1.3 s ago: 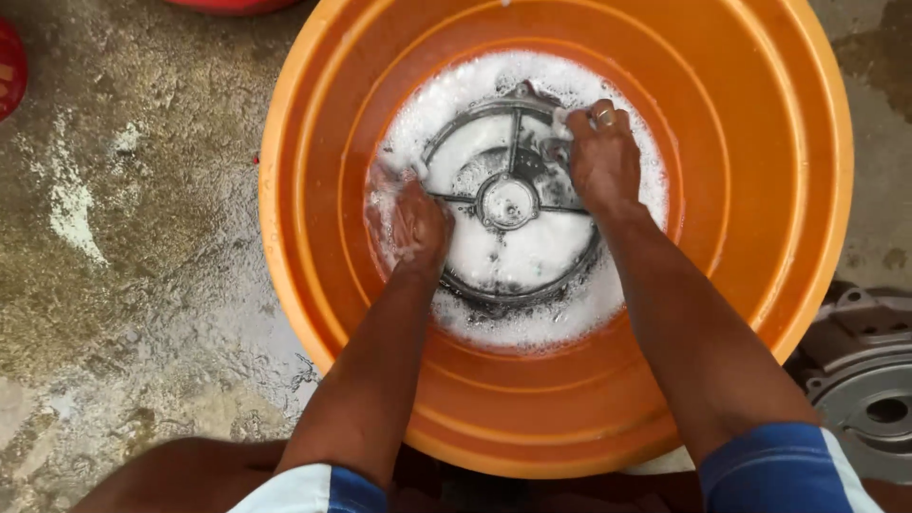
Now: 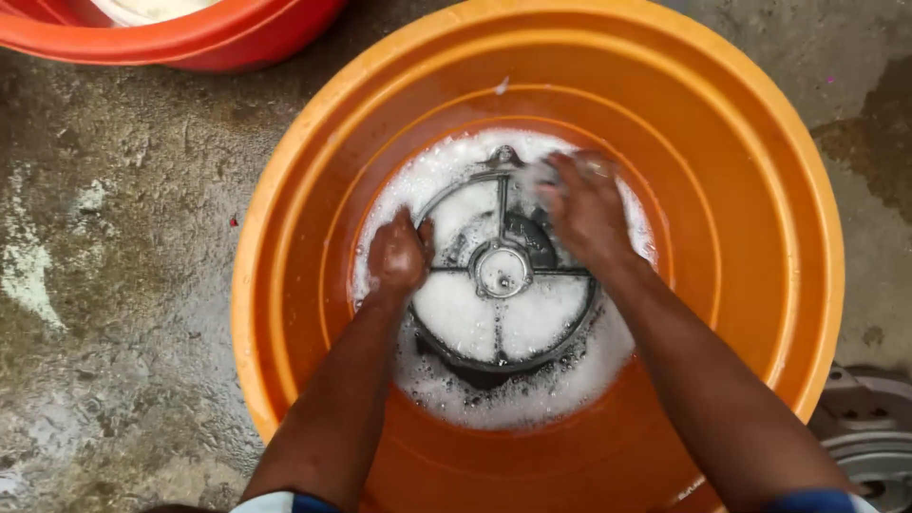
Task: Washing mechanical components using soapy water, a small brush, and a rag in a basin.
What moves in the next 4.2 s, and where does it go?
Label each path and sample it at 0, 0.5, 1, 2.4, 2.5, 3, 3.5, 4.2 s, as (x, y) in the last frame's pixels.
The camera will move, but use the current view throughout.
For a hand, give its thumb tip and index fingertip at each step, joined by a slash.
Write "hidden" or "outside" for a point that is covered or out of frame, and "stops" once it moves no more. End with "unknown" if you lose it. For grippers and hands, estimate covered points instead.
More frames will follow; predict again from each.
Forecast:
small soapy grey rag: (537, 181) (534, 170) (587, 222) (577, 244) (573, 237) (498, 162) (540, 212) (492, 229)
left hand: (425, 219)/(409, 222) (432, 228)/(419, 238) (432, 215)/(419, 231) (432, 207)/(412, 221) (430, 210)/(412, 221) (420, 215)/(404, 224) stops
right hand: (544, 186)/(548, 161) (527, 176)/(541, 180) (603, 223)/(611, 221) (584, 227)/(615, 216) (578, 224)/(605, 218) (492, 179)/(516, 169) (528, 254)/(508, 218) (466, 253)/(474, 229)

